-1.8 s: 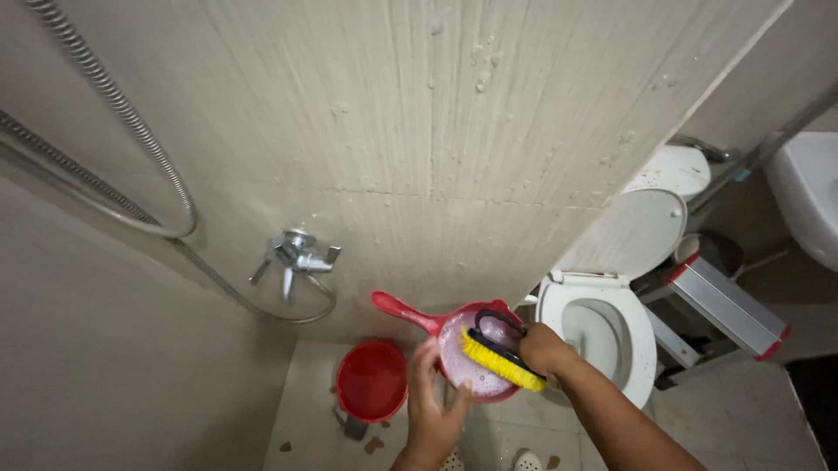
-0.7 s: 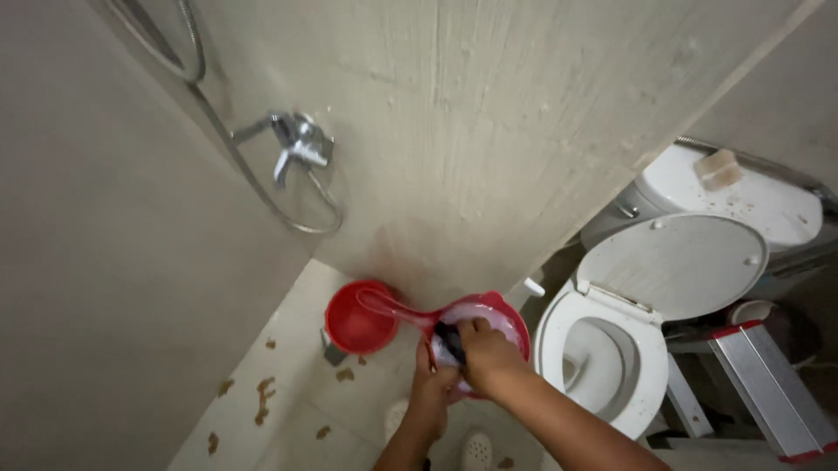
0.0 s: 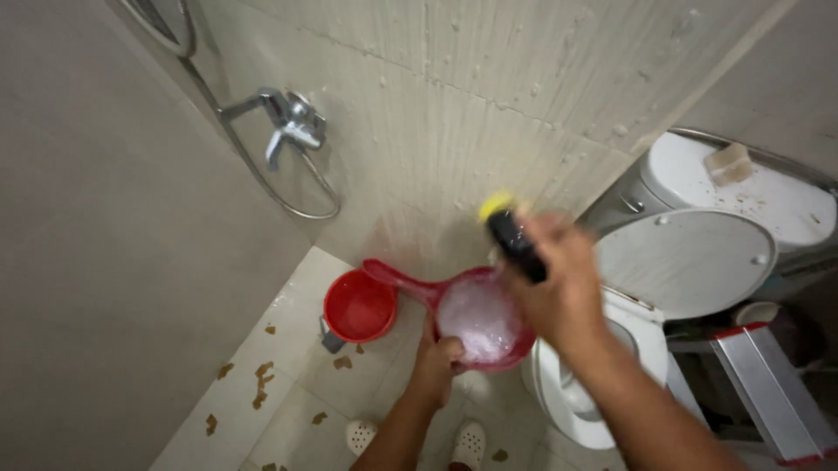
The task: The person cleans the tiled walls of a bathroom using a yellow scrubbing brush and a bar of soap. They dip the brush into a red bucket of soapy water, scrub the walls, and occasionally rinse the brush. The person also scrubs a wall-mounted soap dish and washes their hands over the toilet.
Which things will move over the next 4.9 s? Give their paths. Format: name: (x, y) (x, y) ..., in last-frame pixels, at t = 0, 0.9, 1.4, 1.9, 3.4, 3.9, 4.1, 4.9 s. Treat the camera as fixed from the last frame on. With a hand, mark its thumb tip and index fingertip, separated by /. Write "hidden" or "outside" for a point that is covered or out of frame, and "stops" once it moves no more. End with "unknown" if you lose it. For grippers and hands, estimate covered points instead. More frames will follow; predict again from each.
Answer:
yellow scrub brush with black handle: (513, 241) (491, 211) (454, 302) (436, 335) outside outside outside (453, 310)
red long-handled water dipper: (477, 318) (464, 334) (440, 344) (413, 333) (375, 267) (385, 249) (380, 262) (442, 325)
left hand: (459, 348)/(439, 302) (444, 367)/(431, 323) (429, 373)/(403, 334) (408, 368)/(394, 325) (341, 286)/(349, 257) (354, 268)/(382, 259) (360, 264)/(386, 253) (408, 341)/(429, 320)
right hand: (503, 266)/(517, 215) (504, 232)/(482, 202) (458, 330)/(448, 299) (423, 344)/(436, 301) (453, 15)/outside (467, 24)/outside outside (442, 345)/(462, 335)

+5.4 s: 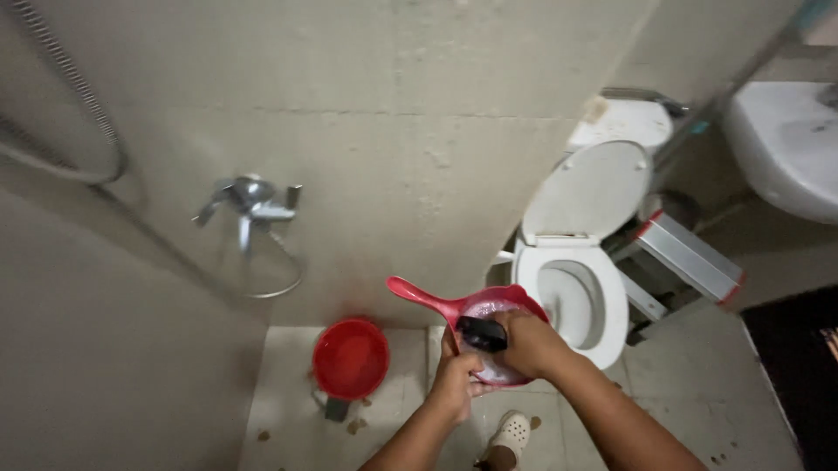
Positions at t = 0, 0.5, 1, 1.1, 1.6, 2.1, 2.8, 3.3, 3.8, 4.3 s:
yellow scrub brush with black handle: (483, 334) (431, 60) (407, 104) (419, 102) (481, 265) (638, 324) (748, 303) (730, 227) (646, 136) (599, 113)
red long-handled water dipper: (492, 335) (387, 295) (379, 284) (387, 282) (466, 307) (667, 355) (774, 317) (731, 224) (640, 130) (597, 109)
left hand: (478, 365)/(462, 319) (387, 325)/(367, 294) (380, 312)/(365, 282) (387, 310)/(369, 277) (444, 330)/(446, 301) (600, 374)/(589, 331) (702, 343)/(673, 302) (672, 266)/(669, 237) (608, 176)/(587, 157) (570, 148)/(555, 142)
right hand: (498, 353)/(490, 324) (451, 109)/(442, 34) (418, 136)/(399, 95) (428, 137)/(416, 87) (496, 298)/(477, 242) (644, 357)/(642, 311) (738, 328)/(754, 292) (718, 235)/(743, 216) (646, 143)/(651, 129) (600, 126)/(601, 123)

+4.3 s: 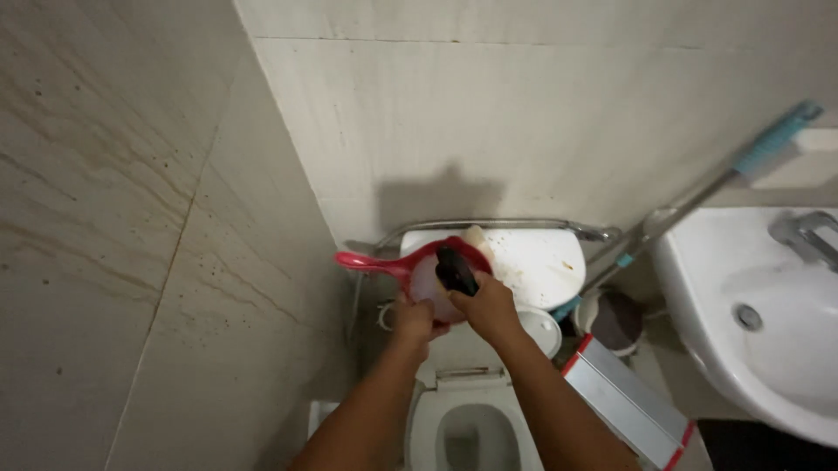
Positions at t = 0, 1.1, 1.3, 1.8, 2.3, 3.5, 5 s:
yellow scrub brush with black handle: (456, 272) (477, 271) (439, 321) (390, 464) outside outside hidden
red long-handled water dipper: (440, 280) (457, 274) stops
left hand: (431, 304)/(419, 285) (420, 279)/(432, 281) (396, 292)/(419, 281) (360, 387)/(373, 377) outside/(204, 470) outside unknown
right hand: (453, 296)/(461, 283) (488, 263)/(478, 264) (455, 311)/(443, 311) (406, 456)/(386, 445) outside unknown

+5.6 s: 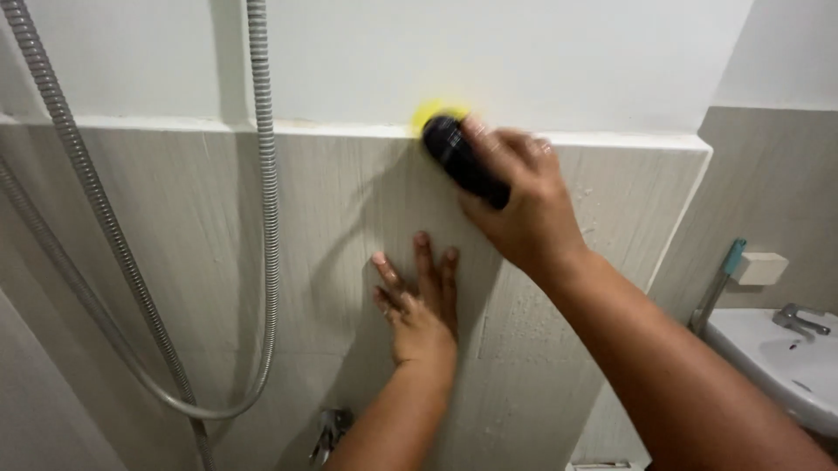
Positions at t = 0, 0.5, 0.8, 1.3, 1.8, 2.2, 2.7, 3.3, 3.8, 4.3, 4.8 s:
yellow scrub brush with black handle: (461, 156) (533, 211) (609, 213) (616, 243) (607, 226) (550, 278) (578, 196) (530, 256) (478, 275) (495, 268) (556, 371)
left hand: (420, 311)/(446, 246) (417, 314)/(446, 253) (435, 327)/(467, 262) (477, 330)/(508, 270) (500, 282)/(522, 238) (494, 290)/(514, 222) (474, 257)/(482, 205) (451, 227)/(440, 176) (390, 320)/(365, 273) (408, 373)/(381, 317) (478, 380)/(472, 320)
right hand: (462, 191)/(471, 121) (538, 235)/(542, 198) (605, 224)/(605, 214) (618, 258)/(600, 238) (614, 245)/(618, 204) (570, 276)/(548, 265) (561, 231)/(553, 211) (536, 273)/(534, 247) (490, 292)/(483, 265) (503, 285)/(504, 257) (574, 380)/(562, 356)

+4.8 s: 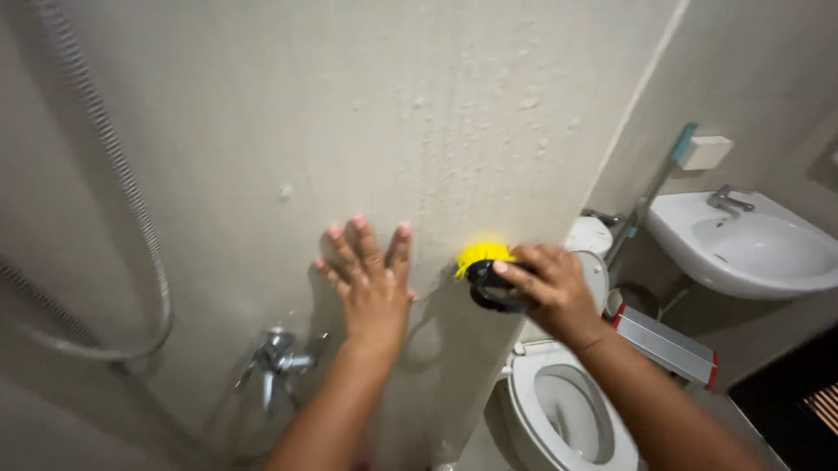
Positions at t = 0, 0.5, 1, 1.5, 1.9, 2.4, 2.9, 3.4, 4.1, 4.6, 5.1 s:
yellow scrub brush with black handle: (495, 277) (492, 200) (407, 101) outside outside outside (188, 33) (159, 194) (258, 93) (265, 113) (193, 297)
left hand: (415, 290)/(401, 229) (409, 289)/(397, 228) (388, 274)/(401, 225) (310, 227)/(308, 149) (319, 214)/(292, 140) (347, 251)/(305, 158) (282, 235)/(270, 162) (206, 351)/(183, 294) (225, 380)/(208, 320) (223, 364)/(192, 331) (193, 362)/(185, 344)
right hand: (513, 284)/(502, 262) (515, 199)/(502, 177) (443, 134)/(443, 54) outside outside (220, 26)/outside (221, 65)/outside (184, 196)/(143, 177) (321, 138)/(266, 84) (323, 138)/(253, 94) (229, 294)/(189, 295)

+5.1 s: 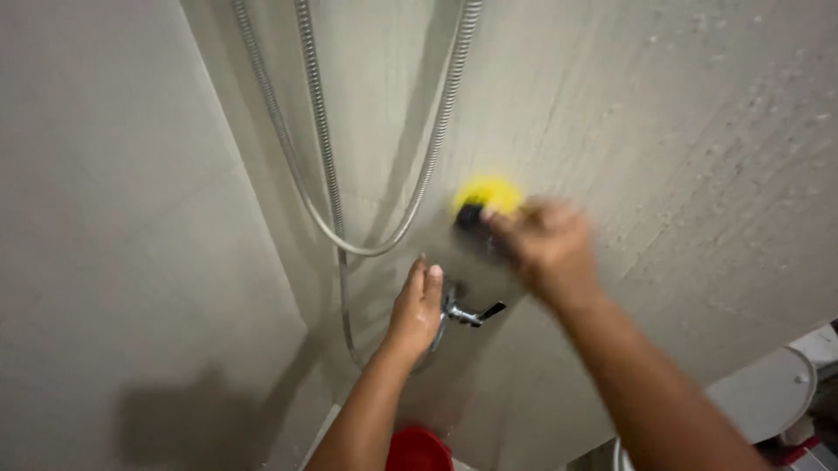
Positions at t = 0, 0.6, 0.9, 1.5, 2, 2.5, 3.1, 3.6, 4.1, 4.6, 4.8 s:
yellow scrub brush with black handle: (486, 218) (491, 200) (472, 234) (451, 256) (455, 216) (528, 109) (621, 179) (628, 307) (649, 372) (567, 443) outside
left hand: (436, 271)/(422, 256) (408, 265)/(408, 264) (412, 281)/(403, 264) (381, 274)/(376, 250) (368, 271)/(365, 250) (342, 262)/(359, 255) (387, 277)/(384, 268) (506, 300)/(492, 265) (629, 373)/(629, 341) outside/(514, 461) outside
right hand: (508, 229)/(488, 215) (520, 219)/(498, 186) (509, 256)/(465, 221) (478, 272)/(441, 243) (482, 227)/(454, 205) (530, 139)/(543, 90) (614, 206)/(617, 168) (654, 319)/(632, 294) (651, 392)/(666, 365) (558, 468)/(573, 422) outside

